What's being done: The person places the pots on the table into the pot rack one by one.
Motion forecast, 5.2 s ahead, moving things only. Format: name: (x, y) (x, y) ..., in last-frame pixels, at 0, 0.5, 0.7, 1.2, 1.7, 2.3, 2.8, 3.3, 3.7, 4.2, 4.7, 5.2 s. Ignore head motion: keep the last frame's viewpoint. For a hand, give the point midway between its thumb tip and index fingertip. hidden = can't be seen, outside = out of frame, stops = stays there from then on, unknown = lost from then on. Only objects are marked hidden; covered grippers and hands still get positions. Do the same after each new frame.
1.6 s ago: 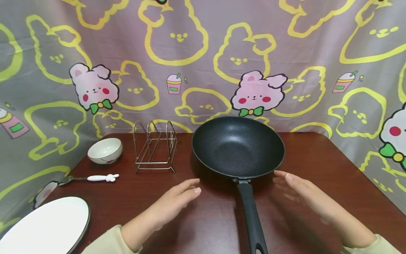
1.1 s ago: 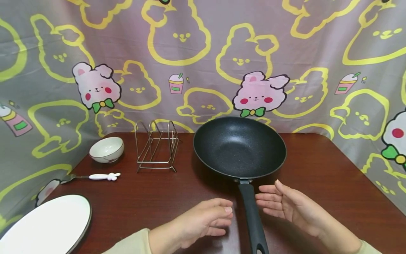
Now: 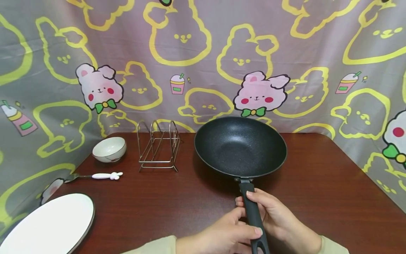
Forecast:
black wok with long handle: (240, 149) (241, 149) (241, 149) (242, 148) (241, 148) (242, 147) (244, 141) (244, 129) (240, 119) (235, 111) (233, 102) (220, 95)
left hand: (259, 225) (264, 230) (266, 234) (273, 233) (264, 233) (263, 234) (262, 229) (259, 216) (257, 215) (252, 218) (244, 219) (232, 224)
right hand: (246, 194) (246, 194) (247, 194) (249, 191) (248, 193) (248, 193) (248, 188) (244, 174) (241, 164) (234, 162) (225, 167) (212, 174)

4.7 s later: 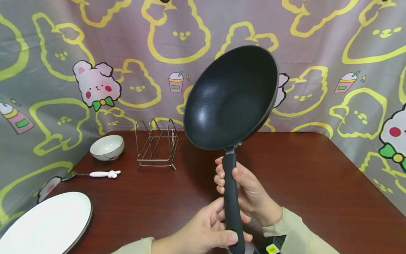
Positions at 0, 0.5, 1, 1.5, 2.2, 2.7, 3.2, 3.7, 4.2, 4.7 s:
black wok with long handle: (232, 102) (219, 94) (210, 91) (190, 83) (135, 79) (106, 76) (105, 87) (110, 101) (120, 108) (129, 113)
left hand: (241, 219) (229, 223) (214, 224) (198, 217) (179, 216) (163, 210) (153, 208) (151, 207) (149, 208) (147, 210)
right hand: (223, 167) (210, 174) (198, 179) (181, 179) (163, 179) (145, 176) (136, 178) (135, 178) (135, 179) (136, 181)

